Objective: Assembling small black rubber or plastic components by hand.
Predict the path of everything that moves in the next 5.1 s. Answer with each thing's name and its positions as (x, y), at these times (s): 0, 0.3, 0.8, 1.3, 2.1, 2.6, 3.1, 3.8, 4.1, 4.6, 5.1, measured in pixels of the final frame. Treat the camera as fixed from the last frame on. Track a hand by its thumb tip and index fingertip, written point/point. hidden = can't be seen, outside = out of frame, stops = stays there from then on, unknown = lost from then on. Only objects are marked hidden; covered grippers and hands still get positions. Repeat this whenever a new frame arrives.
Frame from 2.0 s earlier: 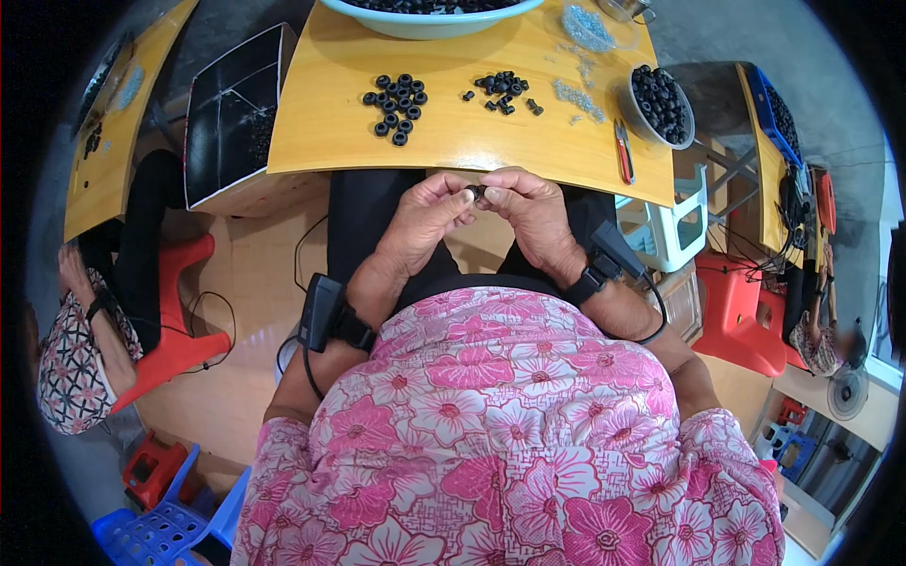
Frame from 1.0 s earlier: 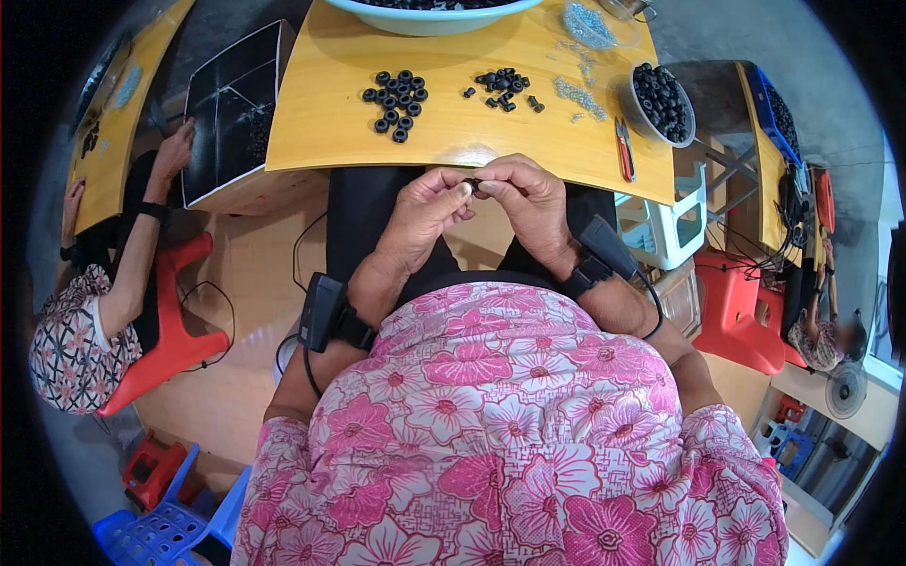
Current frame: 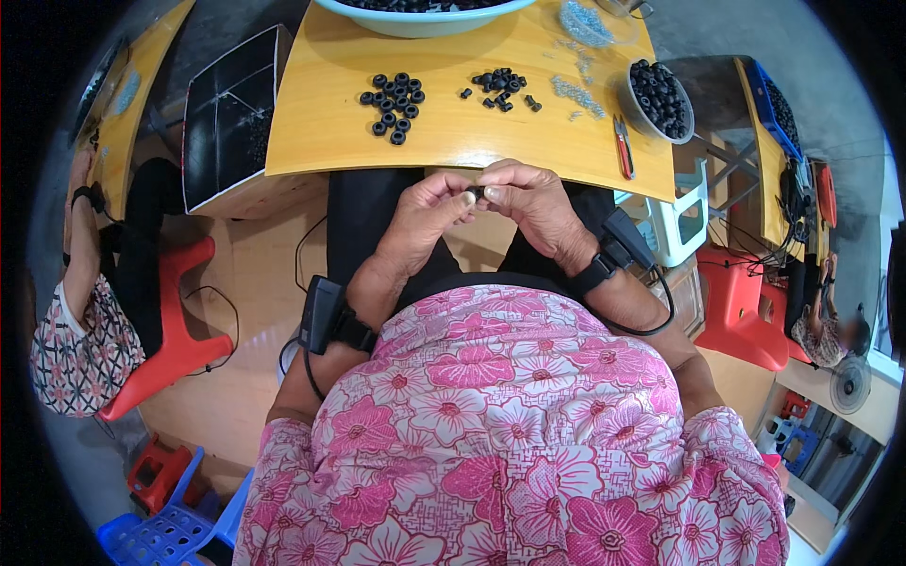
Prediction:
left hand: (468, 198)/(474, 191) (471, 200)/(477, 189) (477, 203)/(483, 191) (475, 217)/(477, 204) (474, 210)/(475, 199) (479, 210)/(484, 177) (481, 211)/(485, 176) (481, 202)/(485, 173) (484, 203)/(487, 177) (480, 199)/(489, 173) (475, 201)/(479, 187)
right hand: (492, 191)/(483, 181) (494, 191)/(481, 171) (500, 195)/(478, 175) (497, 195)/(475, 187) (494, 187)/(480, 206) (483, 198)/(472, 203) (482, 208)/(472, 187) (478, 195)/(470, 184) (476, 195)/(471, 185) (487, 182)/(471, 185) (499, 178)/(480, 197)

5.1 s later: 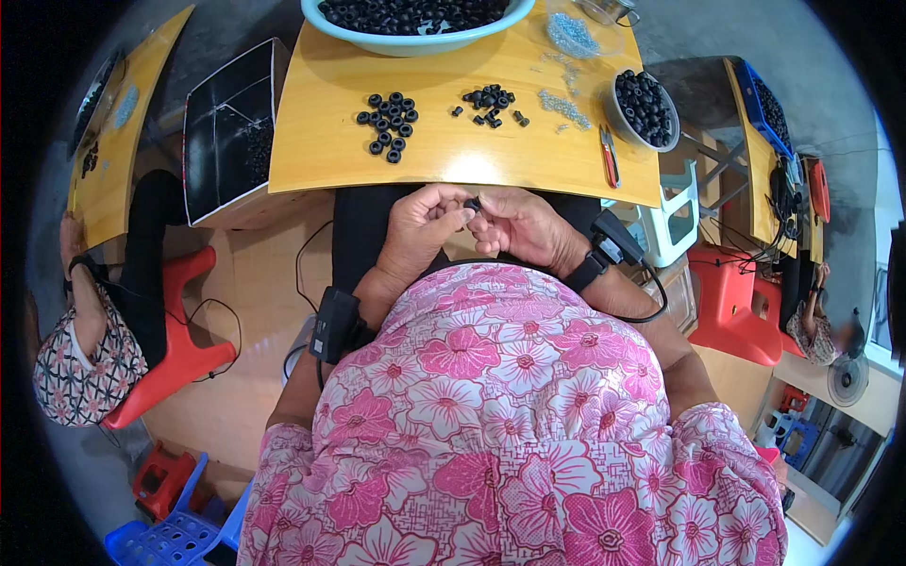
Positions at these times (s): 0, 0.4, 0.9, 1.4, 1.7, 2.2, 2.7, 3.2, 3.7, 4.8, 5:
right hand: (488, 193)/(471, 211) (487, 195)/(472, 213) (479, 196)/(473, 199) (476, 202)/(471, 200) (479, 201)/(471, 199) (481, 196)/(471, 199) (481, 197)/(471, 207) (482, 199)/(469, 216) (472, 215)/(459, 202) stops

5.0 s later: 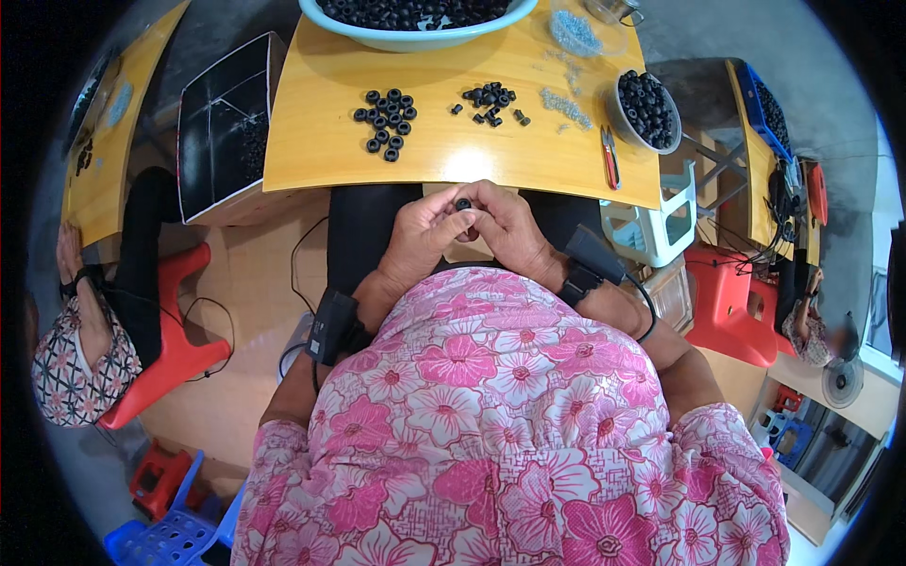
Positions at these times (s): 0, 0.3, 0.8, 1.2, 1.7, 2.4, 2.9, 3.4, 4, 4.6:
black plastic cord-lock assembly: (463, 205) (466, 200) (636, 113) hidden hidden hidden hidden hidden hidden hidden
round black plastic shell: hidden hidden hidden hidden hidden hidden hidden (482, 167) (461, 193) (457, 190)
left hand: (473, 215)/(478, 195) (470, 214)/(474, 189) (459, 217)/(469, 196) (461, 214)/(472, 198) (463, 218)/(477, 201) (467, 216)/(480, 205) (466, 215)/(480, 202) (455, 202)/(463, 189) (453, 203)/(461, 195) (448, 195)/(464, 192)
right hand: (468, 216)/(458, 202) (472, 210)/(465, 199) (637, 121)/(645, 115) (659, 130)/(666, 124) (538, 135)/(538, 122) (499, 109)/(496, 98) (498, 109)/(498, 99) (498, 157)/(483, 169) (469, 198)/(465, 194) (466, 202)/(457, 184)

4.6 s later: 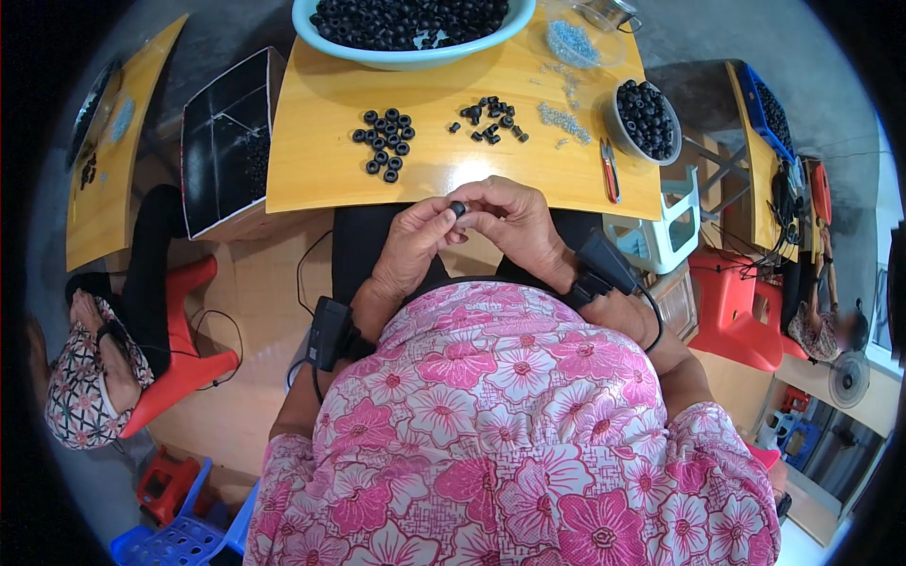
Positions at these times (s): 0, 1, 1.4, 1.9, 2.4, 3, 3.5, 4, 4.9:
round black plastic shell: (457, 208) (451, 217) (452, 217) (453, 216) (454, 216) (455, 217) (453, 217) (460, 221) (529, 191)
small metal spring: hidden hidden (564, 148) (564, 148) (564, 148) (564, 148) (564, 148) (564, 157) (534, 166)
left hand: (448, 213)/(464, 209) (445, 216)/(457, 216) (444, 214)/(457, 216) (445, 214)/(456, 217) (445, 214)/(456, 217) (447, 218)/(457, 217) (446, 217)/(455, 216) (451, 220)/(463, 219) (523, 199)/(525, 184)
right hand: (466, 220)/(456, 202) (546, 171)/(543, 162) (577, 150)/(571, 142) (572, 152)/(571, 149) (572, 158)/(571, 155) (574, 162)/(573, 160) (578, 163)/(574, 153) (571, 165)/(570, 163) (541, 175)/(535, 148)

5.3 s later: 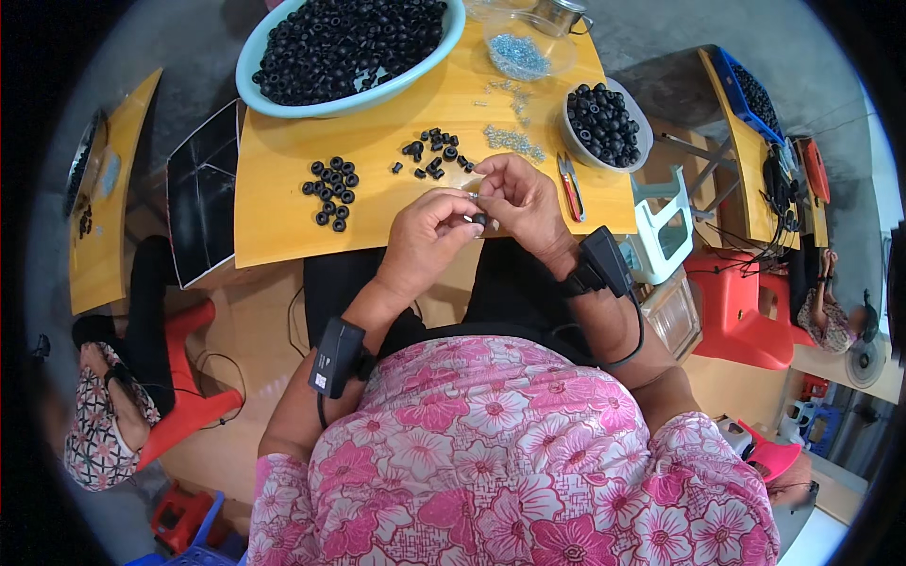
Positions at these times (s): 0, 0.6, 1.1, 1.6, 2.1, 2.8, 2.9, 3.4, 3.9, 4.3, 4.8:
round black plastic shell: (478, 219) (478, 221) (474, 219) (472, 216) (470, 214) (470, 211) (470, 210) (468, 211) (470, 206) stops
left hand: (473, 229)/(472, 216) (472, 233)/(472, 217) (470, 229)/(471, 214) (466, 226)/(467, 209) (467, 224)/(467, 206) (463, 221)/(467, 204) (462, 219)/(466, 204) (460, 220)/(464, 205) (465, 216)/(463, 201) (468, 212)/(462, 199) (464, 208)/(461, 194)
right hand: (480, 201)/(477, 172) (481, 204)/(476, 179) (481, 203)/(471, 187) (478, 186)/(476, 189) (474, 187)/(474, 193) (474, 192)/(471, 196) (475, 191)/(473, 194) (475, 193)/(474, 191) (481, 186)/(481, 184) (483, 185)/(483, 183) (487, 183)/(487, 180)

